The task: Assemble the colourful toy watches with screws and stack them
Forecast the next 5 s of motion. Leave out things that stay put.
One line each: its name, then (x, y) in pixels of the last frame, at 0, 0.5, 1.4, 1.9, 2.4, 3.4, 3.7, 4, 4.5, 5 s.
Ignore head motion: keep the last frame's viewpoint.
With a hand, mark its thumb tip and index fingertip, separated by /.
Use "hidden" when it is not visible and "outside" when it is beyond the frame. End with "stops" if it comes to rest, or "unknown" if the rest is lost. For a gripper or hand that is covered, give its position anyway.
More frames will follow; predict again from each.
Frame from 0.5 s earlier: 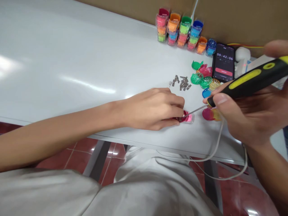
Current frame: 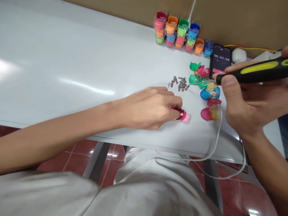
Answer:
black and yellow screwdriver: (250, 73) (248, 74) (214, 98) (212, 99) (201, 107) (197, 111) (197, 111) (197, 110) (197, 110) (199, 107)
pink toy watch body: (180, 114) (180, 108) (179, 108) (179, 108) (176, 106) (172, 109) (172, 110) (172, 109) (171, 109) (173, 111)
pink translucent watch-face lid: (207, 114) (207, 114) (193, 108) (178, 102) (173, 103) (172, 108) (172, 109) (173, 108) (172, 108) (174, 110)
left hand: (172, 112)/(173, 118) (174, 110)/(172, 112) (188, 111)/(197, 109) (178, 111)/(186, 99) (178, 112)/(174, 103) (171, 112)/(177, 110) (173, 113)/(176, 112) (173, 111)/(177, 110) (169, 113)/(174, 110) (170, 117)/(173, 114)
right hand: (228, 83)/(244, 59) (226, 87)/(226, 65) (190, 111)/(201, 85) (194, 105)/(200, 87) (187, 114)/(189, 100) (185, 117)/(186, 106) (186, 116)/(186, 106) (185, 115)/(186, 106) (186, 114)/(187, 105) (188, 110)/(189, 102)

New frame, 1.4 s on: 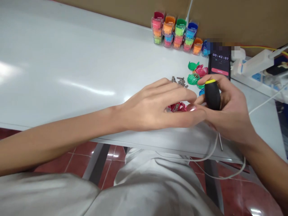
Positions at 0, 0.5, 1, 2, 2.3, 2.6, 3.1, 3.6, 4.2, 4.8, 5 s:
black and yellow screwdriver: (213, 98) (211, 99) (200, 106) (195, 111) (196, 110) (196, 110) (196, 109) (198, 106) (196, 107) (188, 111) (187, 113)
pink toy watch body: (177, 108) (178, 108) (175, 106) (170, 109) (171, 110) (171, 109) (170, 109) (172, 111) (173, 113) (213, 37) (208, 44)
pink translucent watch-face lid: (192, 108) (176, 102) (172, 103) (171, 108) (171, 109) (171, 108) (171, 108) (172, 110) (174, 111) (216, 32) (209, 41)
left hand: (186, 111)/(196, 109) (177, 111)/(184, 99) (176, 112)/(173, 103) (169, 112)/(175, 110) (171, 113)/(175, 112) (172, 111)/(175, 110) (167, 113)/(173, 110) (169, 117)/(171, 114) (170, 125)/(174, 112) (208, 55)/(217, 31) (208, 55)/(207, 41)
right hand: (189, 111)/(199, 85) (193, 105)/(198, 86) (185, 114)/(188, 100) (184, 116)/(185, 106) (185, 116)/(185, 106) (184, 115)/(185, 106) (185, 114)/(186, 104) (187, 110)/(188, 102) (187, 108)/(188, 101) (184, 111)/(182, 105) (183, 112)/(182, 109)

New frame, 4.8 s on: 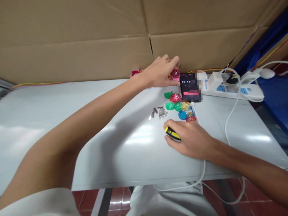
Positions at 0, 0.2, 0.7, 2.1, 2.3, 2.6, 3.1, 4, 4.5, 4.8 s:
black and yellow screwdriver: (173, 135) (173, 137) (170, 138) (200, 100) (193, 106) (178, 122) (173, 132) (178, 138) (192, 98) (187, 101)
pink toy watch body: (176, 74) (176, 77) (176, 77) (186, 89) (180, 81) (175, 75) stops
pink translucent watch-face lid: (176, 72) (176, 75) (176, 74) (186, 85) (180, 79) (176, 74) stops
orange toy watch body: hidden hidden hidden hidden hidden hidden hidden (167, 84) (150, 111) (156, 133)
left hand: (178, 85)/(177, 70) (179, 84)/(176, 75) (178, 81)/(176, 73) (188, 97)/(187, 82) unknown
right hand: (169, 136)/(167, 131) (169, 137)/(169, 134) (168, 139)/(168, 137) (188, 96)/(195, 88) (181, 105)/(186, 97) (171, 126)/(169, 121) (168, 137)/(162, 130) (167, 133)/(162, 131) (196, 92)/(200, 84) (189, 100)/(193, 88)

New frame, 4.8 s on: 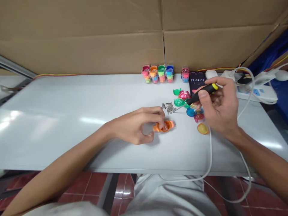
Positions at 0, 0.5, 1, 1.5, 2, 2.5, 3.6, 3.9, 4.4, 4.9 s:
black and yellow screwdriver: (198, 97) (201, 99) (201, 101) (197, 107) (194, 111) (195, 113) (194, 117) (202, 113) (199, 102) (201, 100)
orange toy watch body: (164, 126) (166, 129) (166, 129) (167, 129) (167, 129) (169, 131) (169, 128) stops
small metal blade: hidden hidden (168, 117) (169, 126) hidden hidden hidden hidden hidden hidden
left hand: (148, 134)/(161, 133) (164, 119)/(171, 114) (168, 118)/(170, 119) (169, 128)/(171, 128) (168, 129)/(172, 128) (169, 133)/(171, 132) (171, 134)/(168, 131) (170, 133)/(168, 130) (169, 132)/(170, 131) (170, 132)/(170, 128)
right hand: (200, 95)/(205, 84) (204, 98)/(213, 85) (210, 99)/(214, 84) (201, 104)/(200, 90) (194, 112)/(196, 97) (193, 114)/(197, 97) (184, 128)/(189, 103) (188, 121)/(196, 96) (193, 108)/(200, 89) (195, 106)/(201, 87)

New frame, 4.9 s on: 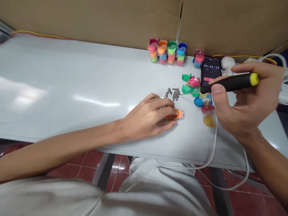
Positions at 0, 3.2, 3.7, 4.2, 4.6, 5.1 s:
black and yellow screwdriver: (224, 85) hidden hidden hidden (216, 89) (214, 94)
left hand: (175, 119)/(175, 115) (173, 119)/(176, 115) (174, 121)/(175, 119) (171, 119)/(174, 122) (173, 122)/(176, 121) (168, 106)/(164, 106)

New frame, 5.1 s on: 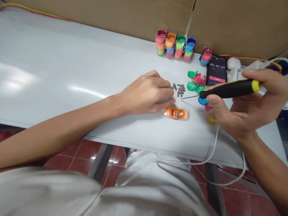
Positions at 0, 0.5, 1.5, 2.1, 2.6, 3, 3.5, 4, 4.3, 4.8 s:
black and yellow screwdriver: (225, 91) hidden hidden (205, 99) (208, 98) (214, 100) (208, 107) (209, 107) (206, 109) (200, 110)
yellow translucent watch-face lid: (212, 119) (212, 119) hidden (187, 102) (182, 107) (187, 104) (184, 107) (183, 107) (179, 103) (178, 111)
left hand: (173, 101)/(168, 101) (176, 117)/(177, 113) (177, 117)/(178, 111) (188, 113)/(188, 97) (180, 113)/(193, 107) (185, 112)/(190, 100) (186, 117)/(192, 107) (186, 115)/(189, 108) (184, 112)/(185, 107) (180, 117)/(186, 114)

